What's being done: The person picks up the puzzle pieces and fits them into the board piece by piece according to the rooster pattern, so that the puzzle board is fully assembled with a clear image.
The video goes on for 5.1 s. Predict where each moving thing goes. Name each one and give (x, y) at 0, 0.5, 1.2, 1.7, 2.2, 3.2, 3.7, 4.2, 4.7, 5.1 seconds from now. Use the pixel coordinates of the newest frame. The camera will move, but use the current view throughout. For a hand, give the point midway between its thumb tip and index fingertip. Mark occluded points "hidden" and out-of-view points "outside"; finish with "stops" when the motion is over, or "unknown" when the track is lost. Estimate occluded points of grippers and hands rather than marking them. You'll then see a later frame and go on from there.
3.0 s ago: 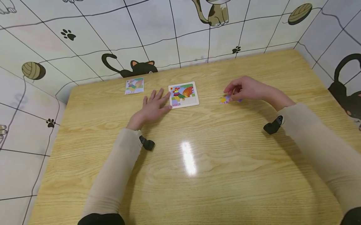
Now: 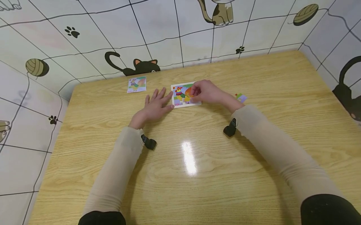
green and purple puzzle piece: (241, 98) (241, 98) (241, 98) (241, 98) (241, 98) (241, 97) (241, 97) (241, 98) (236, 99) (225, 101)
right hand: (194, 98) (192, 99) (191, 100) (188, 101) (188, 101) (239, 96) (241, 98) (241, 98) (236, 98) (228, 98)

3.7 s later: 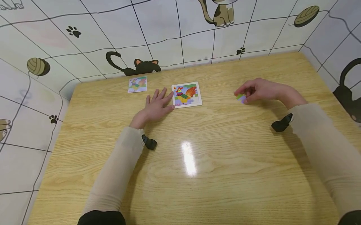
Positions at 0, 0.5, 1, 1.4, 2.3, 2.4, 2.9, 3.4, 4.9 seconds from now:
green and purple puzzle piece: (241, 98) (242, 98) (236, 100) (226, 101) (196, 98) stops
right hand: (242, 99) (242, 99) (237, 99) (228, 98) (199, 94) (198, 94) (198, 95) (197, 98) (197, 99)

